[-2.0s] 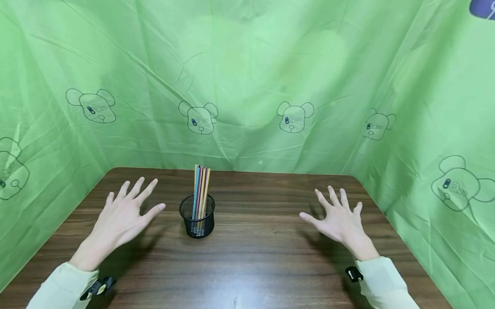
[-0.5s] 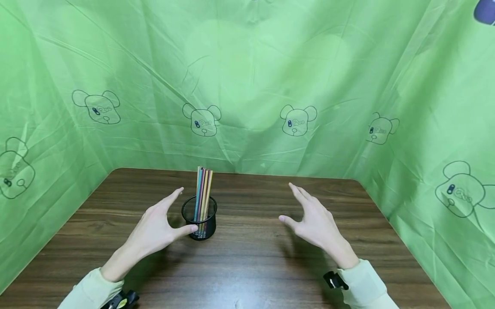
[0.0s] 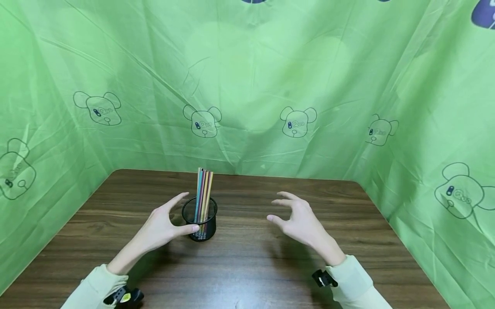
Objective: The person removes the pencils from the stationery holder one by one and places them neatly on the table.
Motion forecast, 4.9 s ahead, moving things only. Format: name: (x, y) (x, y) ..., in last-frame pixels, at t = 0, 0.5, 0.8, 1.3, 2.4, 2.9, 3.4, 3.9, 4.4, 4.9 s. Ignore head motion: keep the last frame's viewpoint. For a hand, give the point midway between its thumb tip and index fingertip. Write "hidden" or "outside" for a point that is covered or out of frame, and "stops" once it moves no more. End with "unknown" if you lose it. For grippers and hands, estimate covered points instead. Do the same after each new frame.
right hand: (269, 211) (249, 212) (240, 213) (222, 205) (205, 197) (205, 197) (204, 194) stops

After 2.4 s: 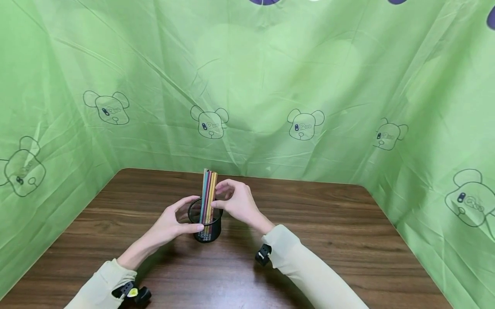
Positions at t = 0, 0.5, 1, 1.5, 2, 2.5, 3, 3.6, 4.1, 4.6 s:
pink pencil: hidden hidden hidden (211, 199) (211, 200) (210, 199) (212, 196) (215, 195) (217, 190) (219, 181)
right hand: (211, 198) (212, 198) (210, 195) (209, 195) (208, 195) (207, 194) (209, 193) (210, 191) (213, 183) (214, 174)

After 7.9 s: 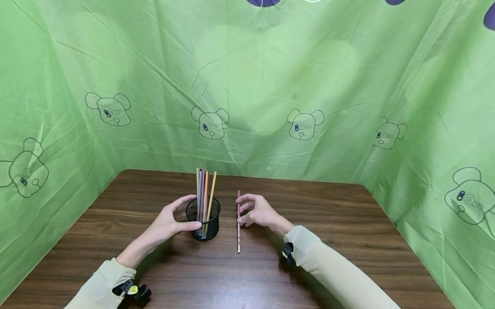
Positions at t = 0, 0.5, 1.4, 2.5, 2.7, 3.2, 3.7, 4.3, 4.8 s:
right hand: (235, 214) (234, 218) (232, 224) (232, 224) (233, 222) (238, 218) (238, 211) (227, 205) (215, 199)

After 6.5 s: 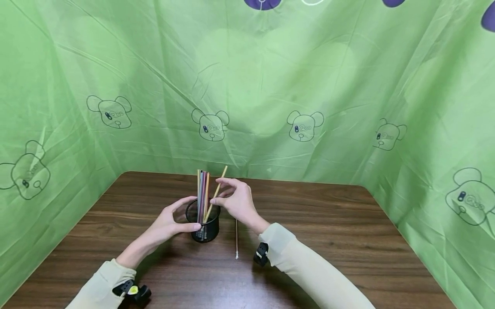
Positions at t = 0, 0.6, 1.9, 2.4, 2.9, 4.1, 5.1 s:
yellow pencil: (216, 194) (214, 193) (224, 175) (232, 176) (239, 188) (247, 217) (246, 226)
right hand: (210, 191) (211, 188) (219, 167) (227, 169) (234, 180) (243, 210) (241, 220)

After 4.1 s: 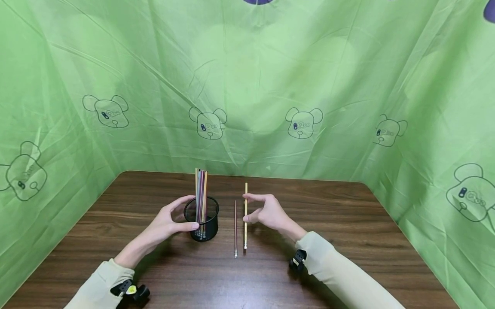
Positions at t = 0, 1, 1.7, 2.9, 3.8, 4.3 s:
yellow pencil: (246, 215) (245, 225) stops
right hand: (241, 208) (240, 219) stops

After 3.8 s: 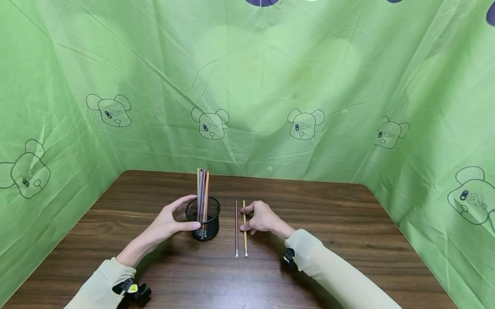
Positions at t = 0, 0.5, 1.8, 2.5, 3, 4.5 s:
right hand: (239, 222) (240, 222) (228, 205) (210, 198) (204, 198) (201, 194)

